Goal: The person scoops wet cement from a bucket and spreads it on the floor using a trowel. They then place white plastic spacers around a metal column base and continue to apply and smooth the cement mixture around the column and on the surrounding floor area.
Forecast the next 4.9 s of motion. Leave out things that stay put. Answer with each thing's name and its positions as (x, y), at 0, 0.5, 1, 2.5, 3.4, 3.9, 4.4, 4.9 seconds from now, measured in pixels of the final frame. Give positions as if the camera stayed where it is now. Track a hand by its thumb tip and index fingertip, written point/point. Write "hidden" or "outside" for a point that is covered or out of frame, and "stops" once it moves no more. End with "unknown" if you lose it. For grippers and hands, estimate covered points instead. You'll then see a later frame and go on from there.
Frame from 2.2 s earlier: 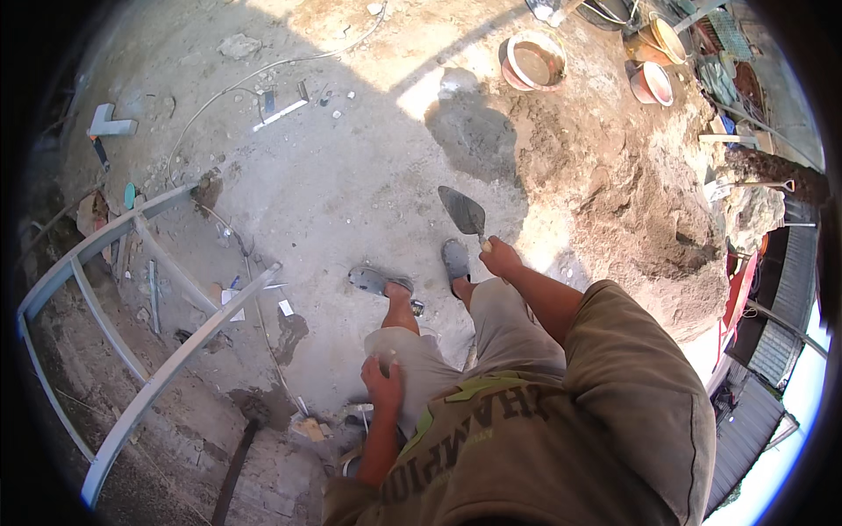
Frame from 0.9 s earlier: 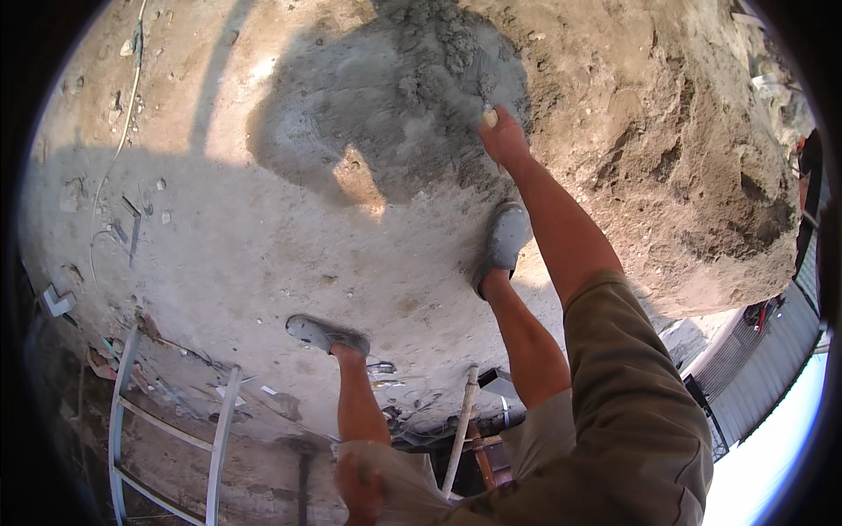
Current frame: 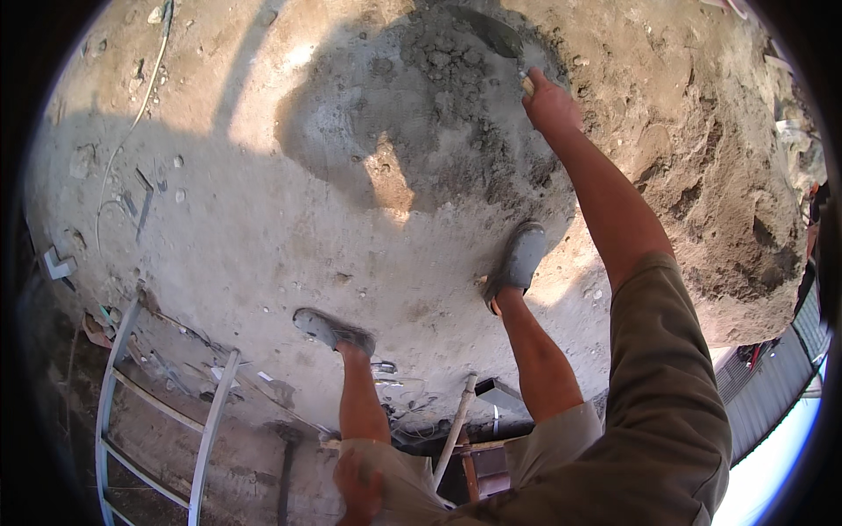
pointed trowel with wooden handle: (507, 46) (504, 106) (458, 126) (289, 469) (258, 484) (264, 454) (261, 418) (276, 449)
white square tile piece: hidden hidden hidden (327, 442) (327, 442) (327, 442) (325, 441) (296, 445)
left hand: (383, 472)/(361, 455) (378, 474)/(360, 457) (372, 475)/(356, 459) (384, 480)/(388, 465) (309, 469)/(312, 465) (331, 434)/(334, 435) (334, 434)/(330, 440) (306, 441)/(293, 445)
right hand: (529, 96)/(528, 82) (536, 164)/(537, 147) (460, 175)/(469, 165) (334, 481)/(302, 443) (260, 511)/(254, 486) (275, 456)/(270, 450) (275, 400)/(271, 396) (293, 437)/(290, 429)

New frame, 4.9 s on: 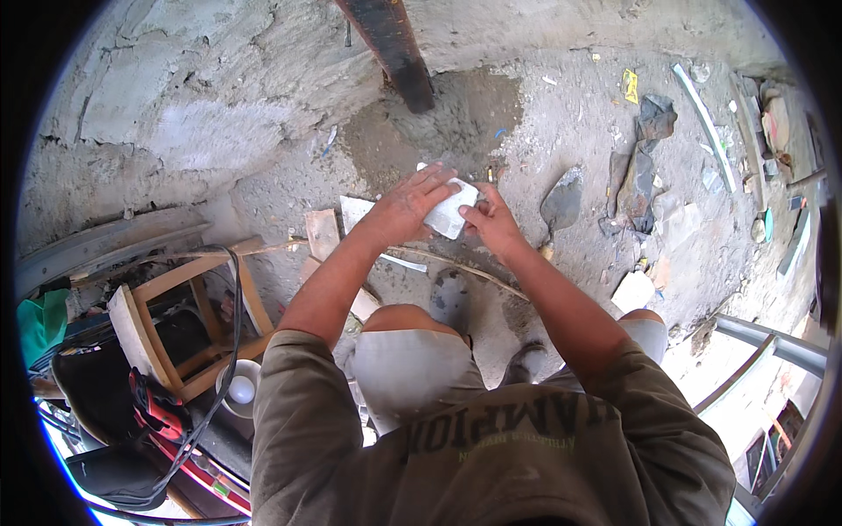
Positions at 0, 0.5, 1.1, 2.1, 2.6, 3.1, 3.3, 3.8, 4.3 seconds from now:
pointed trowel with wooden handle: (559, 209) (559, 209) (559, 209) (559, 209) (559, 209) (559, 209) (559, 209) (562, 211) (555, 62)
white square tile piece: (449, 205) (445, 133) (430, 116) (433, 111) (430, 111) (431, 113) (433, 113) (433, 107) (431, 106)
left hand: (425, 224)/(449, 179) (435, 152)/(418, 135) (428, 130)/(409, 118) (430, 130)/(413, 102) (429, 128)/(413, 105) (427, 130)/(412, 104) stops
right hand: (463, 205)/(471, 189) (450, 153)/(468, 147) (439, 130)/(455, 104) (453, 120)/(448, 98) (448, 120)/(447, 100) (447, 120)/(443, 88) (460, 128)/(465, 94) (540, 253)/(555, 251) (497, 83)/(505, 73)

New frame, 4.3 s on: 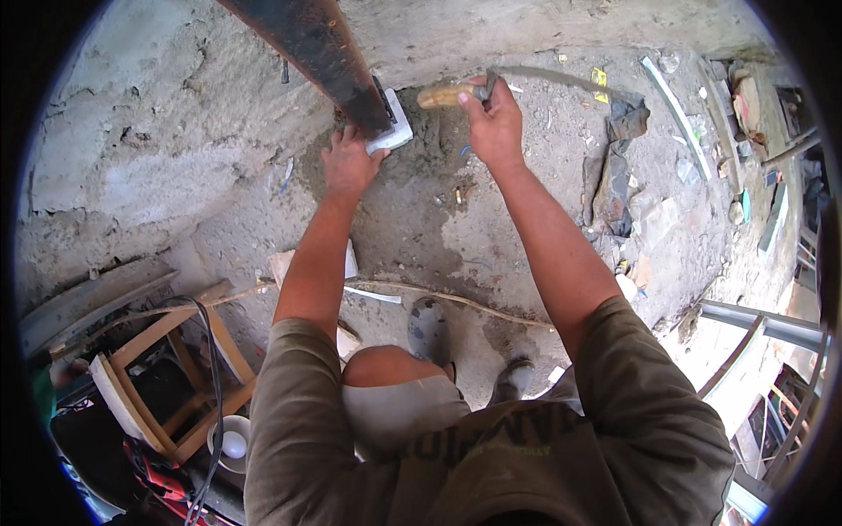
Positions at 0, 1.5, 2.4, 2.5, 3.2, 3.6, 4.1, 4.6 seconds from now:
pointed trowel with wooden handle: (526, 74) (442, 39) (468, 194) (465, 191) (537, 157) (459, 147) (421, 163) (480, 153)
right hand: (461, 99)/(470, 87) (413, 88)/(430, 84) (465, 231)/(477, 226) (457, 227)/(470, 221) (503, 205)/(511, 208) (443, 195)/(455, 184) (436, 191)/(442, 188) (481, 181)/(492, 175)

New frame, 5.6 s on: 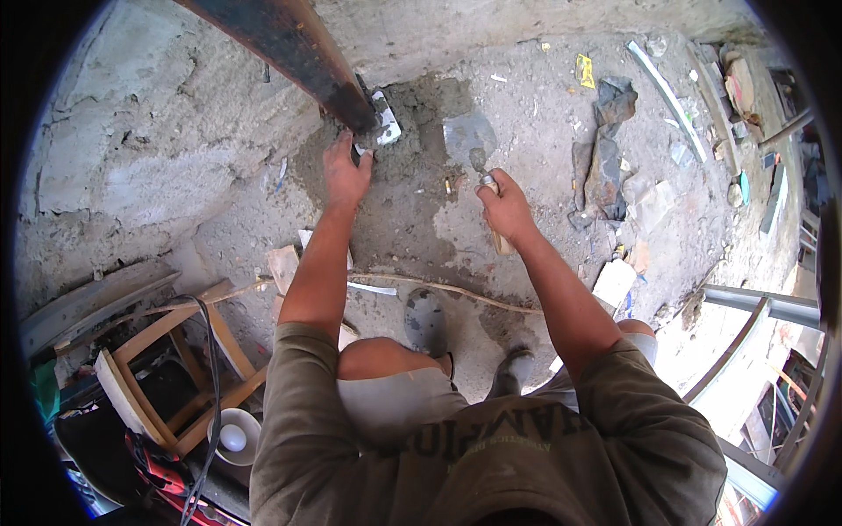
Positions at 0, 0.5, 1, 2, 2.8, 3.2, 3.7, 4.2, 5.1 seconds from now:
pointed trowel with wooden handle: (472, 146) (441, 139) (403, 148) (399, 150) (420, 201) (427, 204) (420, 198) (412, 219) (385, 211)
white square tile piece: (382, 129) (384, 127) (368, 149) (362, 151) (373, 140) stops
left hand: (367, 153)/(349, 133) (371, 151)/(349, 132) (374, 158)/(355, 132) (358, 167)/(348, 138) (344, 264)/(328, 245) (352, 263)/(330, 246) stops
right hand: (477, 186)/(482, 186) (436, 185)/(449, 174) (426, 164)/(434, 163) (428, 165)/(438, 161) (447, 217)/(455, 214) (469, 228)/(472, 219) (461, 205)/(467, 200) (448, 226)/(455, 228) (416, 222)/(415, 228)

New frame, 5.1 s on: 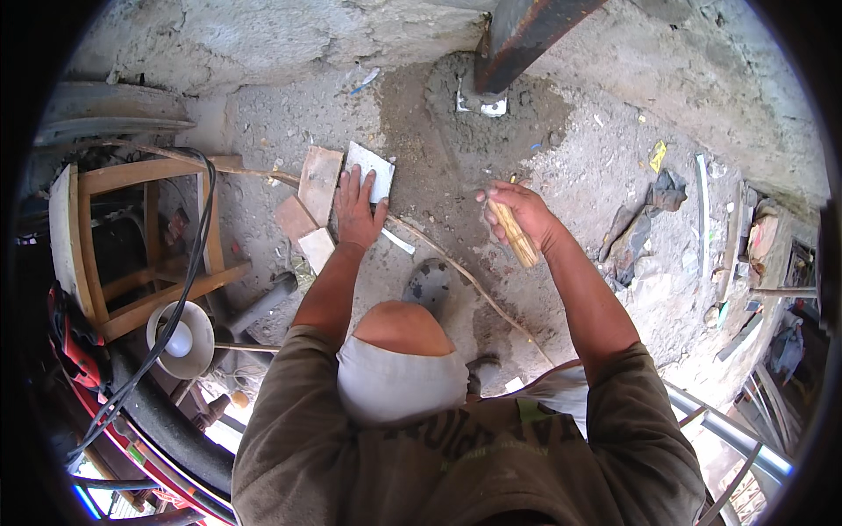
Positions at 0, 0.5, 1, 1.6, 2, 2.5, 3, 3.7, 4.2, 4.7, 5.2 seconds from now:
pointed trowel with wooden handle: (474, 174) (436, 164) (432, 118) (517, 262) (504, 216) (488, 144) (485, 154) (525, 232) stops
white tile piece with pointed corner: (370, 171) (370, 171) (370, 171) (370, 171) (370, 171) (370, 171) (371, 173) (479, 179) (483, 126) (482, 122) (482, 117)
right hand: (487, 199)/(478, 204) (449, 204)/(455, 196) (426, 152)/(434, 151) (571, 278)/(559, 265) (537, 247)/(534, 244) (495, 181)/(503, 173) (488, 204)/(498, 195) (473, 191)/(487, 181) (492, 132)/(501, 123) (495, 128)/(501, 118) (498, 124)/(501, 116)

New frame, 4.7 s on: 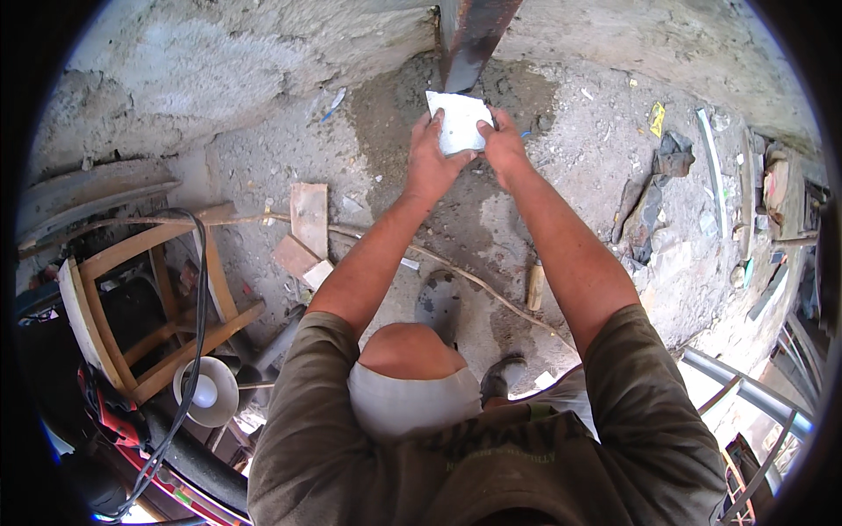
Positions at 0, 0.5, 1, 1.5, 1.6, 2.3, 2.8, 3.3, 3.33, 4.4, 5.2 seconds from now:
pointed trowel with wooden handle: (529, 237) (529, 237) (529, 237) (529, 237) (529, 237) (529, 237) (528, 224) (616, 178) (621, 176) (321, 97) (560, 181)
white tile piece with pointed corner: (459, 122) (460, 117) (454, 97) (456, 91) (454, 91) (460, 92) (461, 95) (457, 92) (458, 89) (470, 95) (454, 90)
left hand: (472, 154)/(438, 113) (472, 149)/(441, 113) (468, 123)/(431, 84) (467, 114)/(429, 77) (465, 112)/(428, 75) (458, 111)/(431, 69) (446, 113)/(430, 73) (452, 111)/(415, 75) (453, 110)/(416, 75) (454, 110)/(426, 84) (454, 108)/(419, 78)
right hand: (479, 123)/(485, 110) (482, 118)/(484, 108) (479, 96)/(488, 84) (480, 108)/(485, 83) (476, 109)/(482, 84) (478, 105)/(492, 77) (522, 259)/(536, 252) (551, 177)/(553, 163) (550, 172)/(554, 155) (381, 89)/(379, 79) (549, 227)/(557, 219)

